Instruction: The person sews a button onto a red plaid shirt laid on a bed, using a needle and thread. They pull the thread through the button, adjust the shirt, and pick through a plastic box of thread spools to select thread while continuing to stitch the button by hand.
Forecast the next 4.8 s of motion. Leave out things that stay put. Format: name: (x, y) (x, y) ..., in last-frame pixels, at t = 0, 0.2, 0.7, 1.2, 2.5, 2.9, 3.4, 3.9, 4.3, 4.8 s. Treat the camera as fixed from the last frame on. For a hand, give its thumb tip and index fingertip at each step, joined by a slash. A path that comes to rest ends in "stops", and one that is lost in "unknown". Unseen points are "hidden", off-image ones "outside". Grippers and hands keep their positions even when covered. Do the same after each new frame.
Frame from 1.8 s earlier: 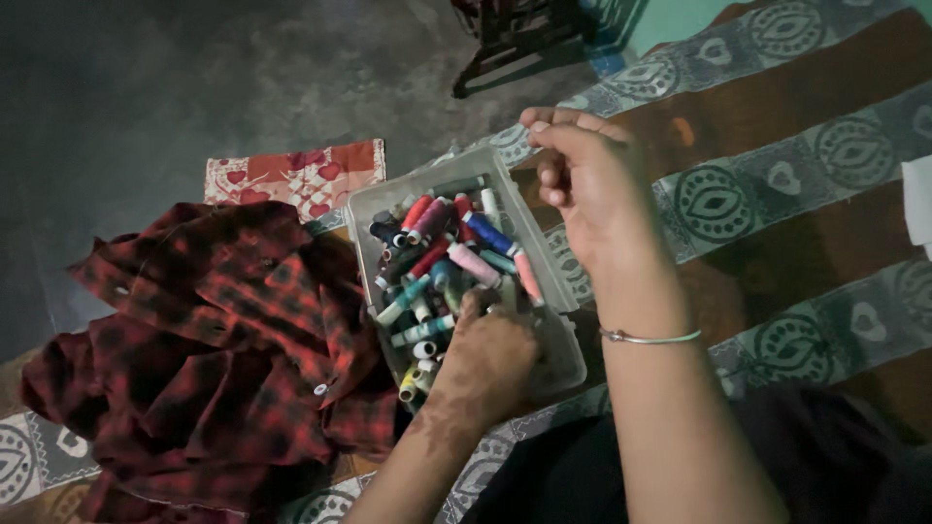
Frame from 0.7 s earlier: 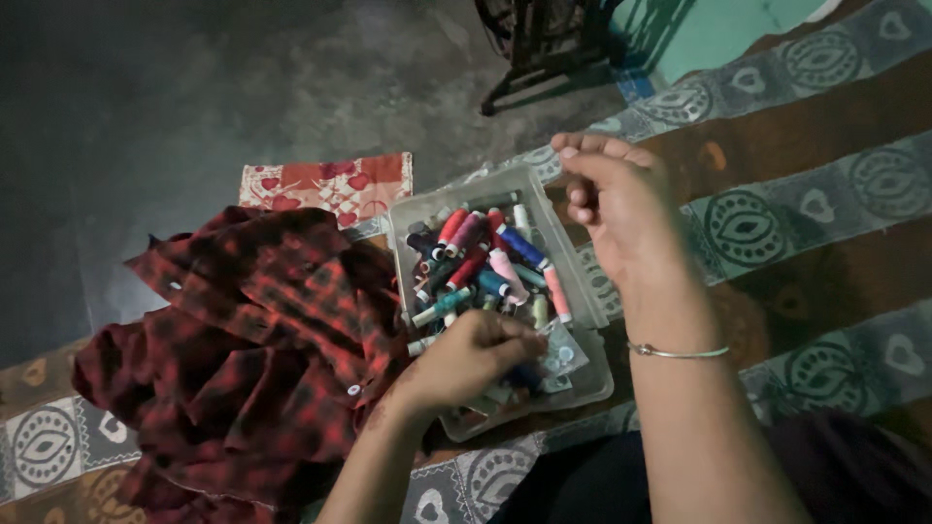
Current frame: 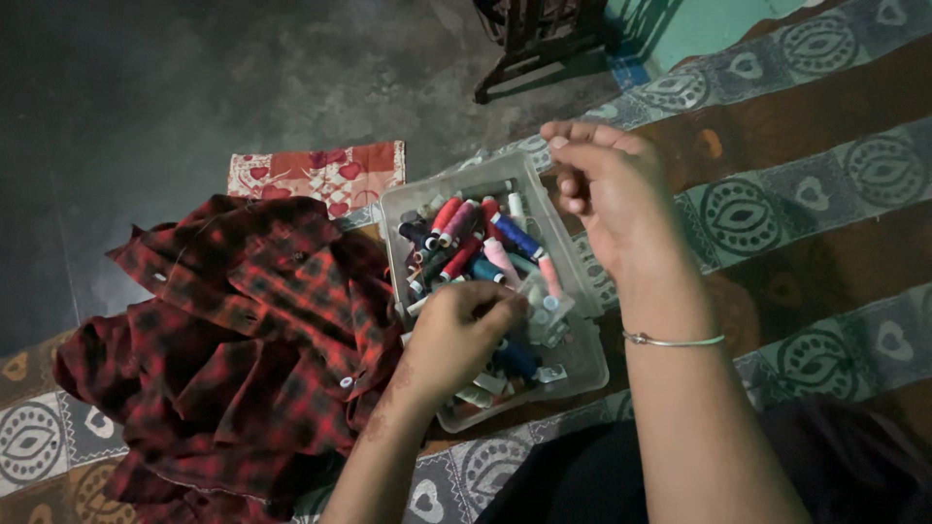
needle with red thread: (548, 140) (540, 157) (530, 160) (537, 155) (539, 175) (540, 180) (539, 179) (536, 179) (534, 179) (525, 181)
small clear plastic packet: (546, 303) (540, 291) (550, 333) hidden hidden hidden hidden hidden hidden hidden
light pink thread spool: (501, 261) (501, 261) (501, 261) (482, 255) hidden (482, 257) hidden hidden hidden hidden
left hand: (515, 306)/(519, 307) (511, 298)/(521, 299) (482, 294)/(470, 284) (527, 335)/(534, 295) (509, 280)/(501, 273) (490, 283)/(478, 269) (533, 293)/(521, 261) (525, 263)/(522, 252) (524, 257)/(518, 257) (524, 258)/(526, 250)
right hand: (557, 146)/(548, 135) (545, 160)/(556, 143) (539, 165)/(528, 156) (547, 163)/(536, 152) (551, 180)/(533, 170) (542, 182)/(538, 174) (541, 181)/(540, 174) (539, 182)/(535, 175) (537, 179)/(531, 173) (532, 185)/(524, 177)

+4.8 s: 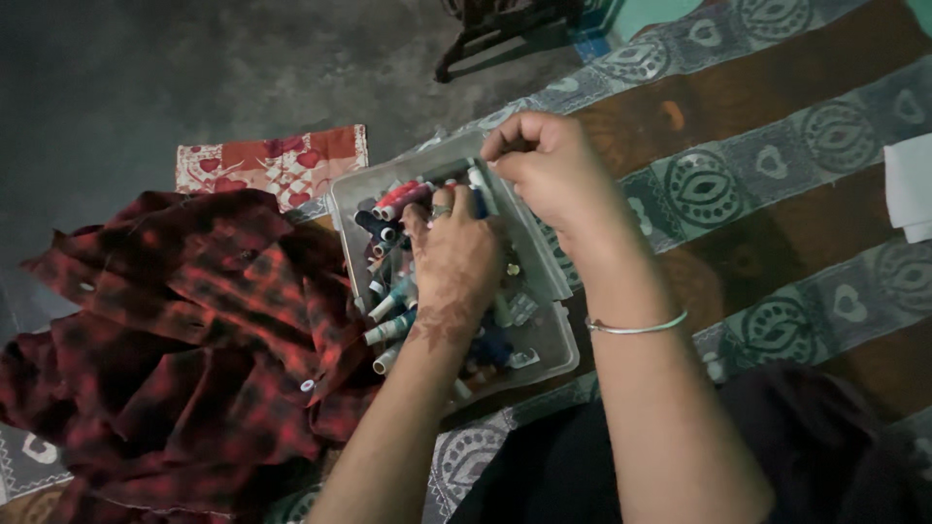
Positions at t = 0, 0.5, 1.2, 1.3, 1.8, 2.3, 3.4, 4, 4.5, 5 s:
red plaid shirt: (195, 354) (195, 354) (195, 354) (195, 354) (195, 354) (195, 354) (177, 368) (134, 381) (100, 402) (109, 402)
needle with red thread: (488, 160) (484, 163) (383, 230) (365, 248) (309, 273) (291, 291) (294, 266) (157, 394) (172, 388) (183, 393)
small clear button: hidden hidden (371, 257) (355, 261) (304, 277) (291, 293) (293, 267) (156, 395) (171, 391) (183, 393)
left hand: (492, 242)/(494, 233) (497, 242)/(494, 227) (359, 267)/(373, 264) (339, 270)/(358, 267) (280, 285)/(299, 279) (203, 362)/(204, 348) (102, 363)/(131, 354) outside/(31, 409) (101, 434)/(75, 414) (113, 419)/(102, 398)
right hand: (495, 164)/(485, 156) (486, 166)/(479, 158) (398, 230)/(385, 225) (379, 244)/(366, 242) (320, 270)/(322, 275) (297, 288)/(302, 291) (305, 258)/(307, 263) (161, 394)/(165, 387) (179, 389)/(183, 383) (196, 394)/(181, 378)

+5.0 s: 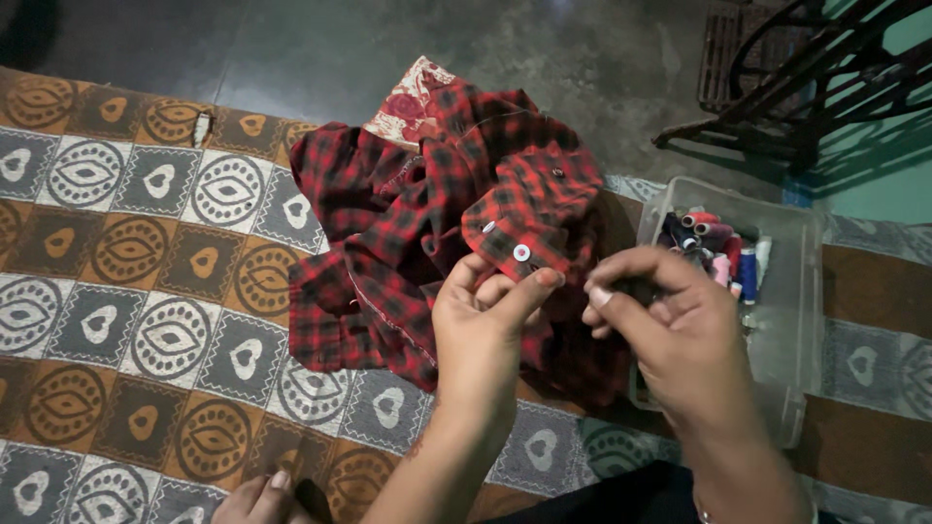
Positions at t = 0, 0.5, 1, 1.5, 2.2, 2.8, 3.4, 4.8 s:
needle with red thread: (588, 287) (583, 283) (586, 280) (579, 283) (668, 271) (862, 226) (927, 253) (680, 278)
small clear button: (588, 287) (572, 277) (576, 278) hidden hidden hidden hidden hidden
left hand: (549, 272)/(524, 250) (560, 274)/(532, 247) (565, 275)/(541, 249) (569, 280)/(536, 257) (571, 265)/(565, 254) (730, 312)/(736, 283) (625, 271)/(627, 258) (667, 304)/(664, 290)
right hand: (601, 294)/(596, 275) (595, 297)/(589, 276) (595, 293)/(593, 277) (586, 288)/(591, 286) (696, 248)/(684, 249) (902, 232)/(870, 235) outside (697, 311)/(700, 277)

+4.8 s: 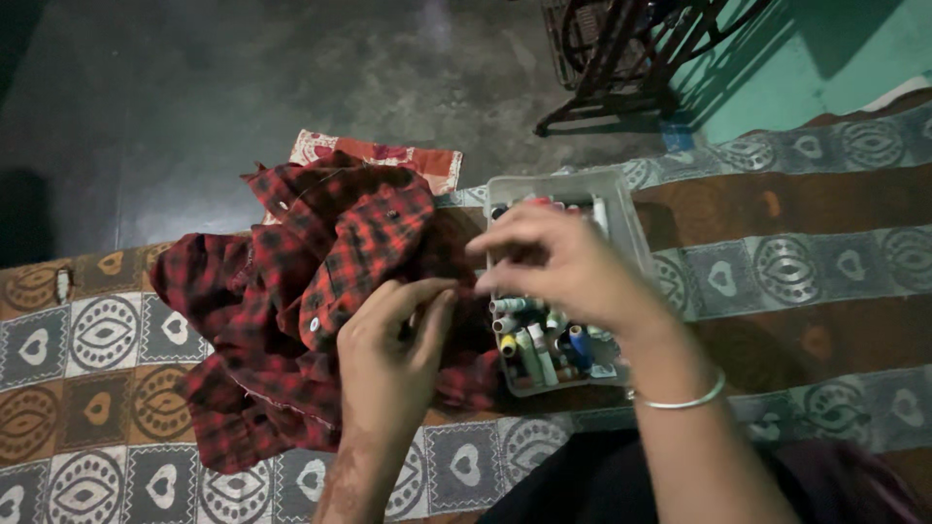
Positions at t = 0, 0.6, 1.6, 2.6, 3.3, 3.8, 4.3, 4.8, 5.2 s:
needle with red thread: (472, 266) (575, 209) (475, 254) (528, 231) (452, 293) stops
small clear button: hidden hidden (449, 319) (439, 298) (440, 297) (439, 295) (438, 293) (441, 296) hidden
left hand: (449, 296)/(445, 284) (434, 299)/(430, 288) (382, 355)/(368, 350) (422, 304)/(427, 305) (427, 305)/(432, 299) (434, 303)/(432, 300) (440, 305)/(431, 298) (445, 304)/(434, 300) (448, 303)/(445, 299)
right hand: (496, 289)/(488, 260) (573, 213)/(580, 195) (487, 253)/(482, 256) (543, 222)/(520, 218) (464, 293)/(457, 282) (467, 295)/(460, 284) stops

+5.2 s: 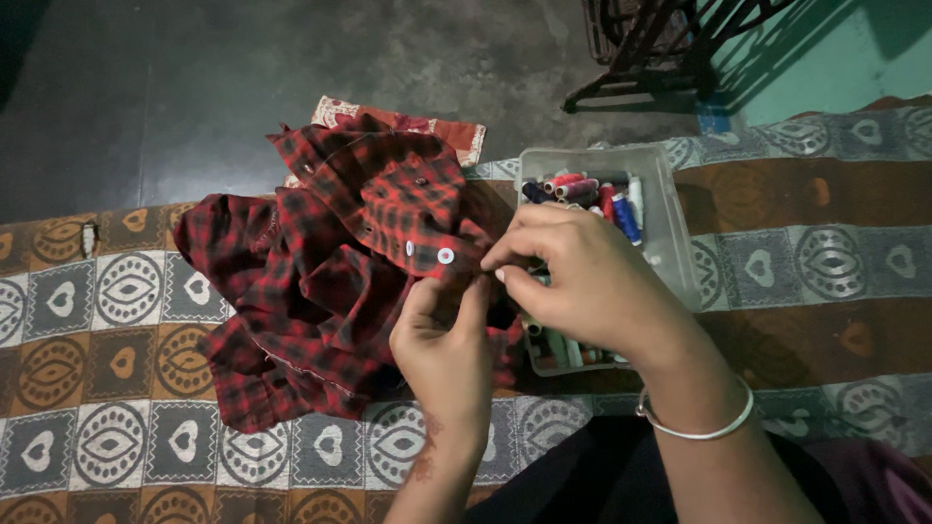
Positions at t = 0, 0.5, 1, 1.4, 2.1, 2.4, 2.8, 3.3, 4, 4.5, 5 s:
red plaid shirt: (347, 274) (347, 273) (347, 273) (349, 275) (348, 269) (353, 273) (357, 267) (346, 260) (335, 259) (351, 267) (377, 240)
clear plastic box of thread spools: (607, 259) (607, 259) (607, 259) (607, 259) (605, 259) (631, 251) (691, 232) (664, 225) (690, 227) stops
needle with red thread: (486, 269) (482, 270) (488, 258) (501, 237) (528, 231) (538, 229) (547, 227) (524, 216) (584, 197) (539, 177) hidden
small clear button: hidden hidden hidden (481, 265) hidden hidden hidden hidden (425, 227) (429, 230) (434, 232)
left hand: (479, 278)/(476, 274) (479, 279)/(472, 283) (474, 274)/(474, 271) (479, 273)/(480, 262) (396, 207)/(399, 202) (352, 287)/(355, 278) (366, 269)/(368, 267) (380, 265)/(384, 261) (430, 232)/(433, 232) (370, 281)/(371, 279) (405, 226)/(410, 227)
right hand: (508, 274)/(490, 262) (502, 271)/(490, 258) (498, 270)/(493, 250) (513, 248)/(511, 230) (500, 286)/(512, 217) (560, 282)/(544, 221) (586, 273)/(597, 191) (545, 200)/(563, 187) (596, 202)/(624, 218) (537, 179)/(546, 159) (521, 204)/(514, 175)

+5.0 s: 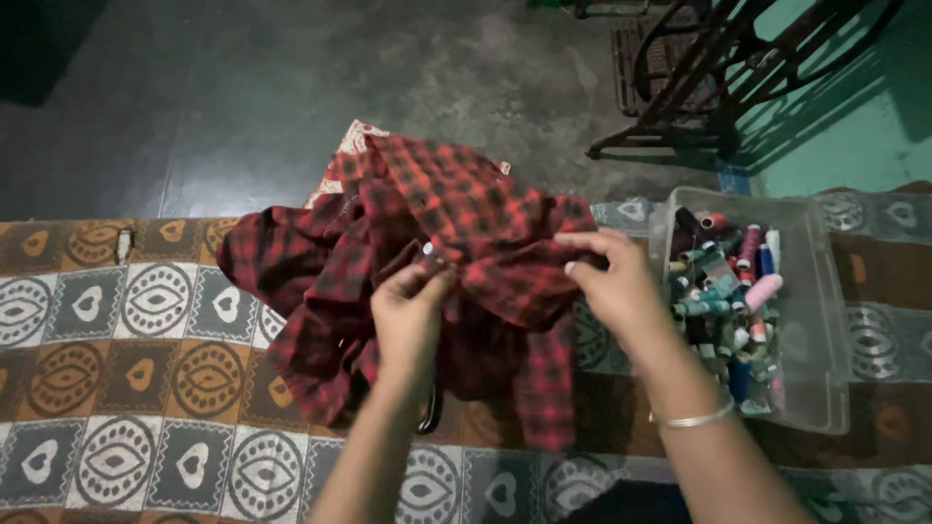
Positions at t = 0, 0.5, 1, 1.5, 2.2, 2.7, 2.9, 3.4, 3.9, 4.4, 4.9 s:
needle with red thread: hidden hidden hidden hidden hidden hidden hidden (548, 286) (655, 221) (714, 204) (833, 203)
small clear button: (496, 294) (502, 298) (508, 301) (515, 308) hidden hidden hidden hidden hidden hidden hidden
left hand: (449, 272)/(453, 274) (494, 305)/(497, 312) (500, 312)/(504, 306) (501, 309)/(513, 306) (490, 288)/(485, 303) (499, 297)/(501, 298) (503, 297)/(503, 298) (486, 294)/(488, 293) (474, 303)/(476, 308) (445, 302)/(446, 305) (424, 300)/(425, 299)
right hand: (569, 262)/(563, 232) (507, 313)/(514, 285) (515, 309)/(509, 286) (524, 292)/(514, 287) (522, 370)/(514, 377) (529, 319)/(514, 302) (534, 317)/(517, 303) (548, 303)/(536, 293) (662, 218)/(657, 214) (750, 204)/(750, 195) (840, 192)/(842, 183)

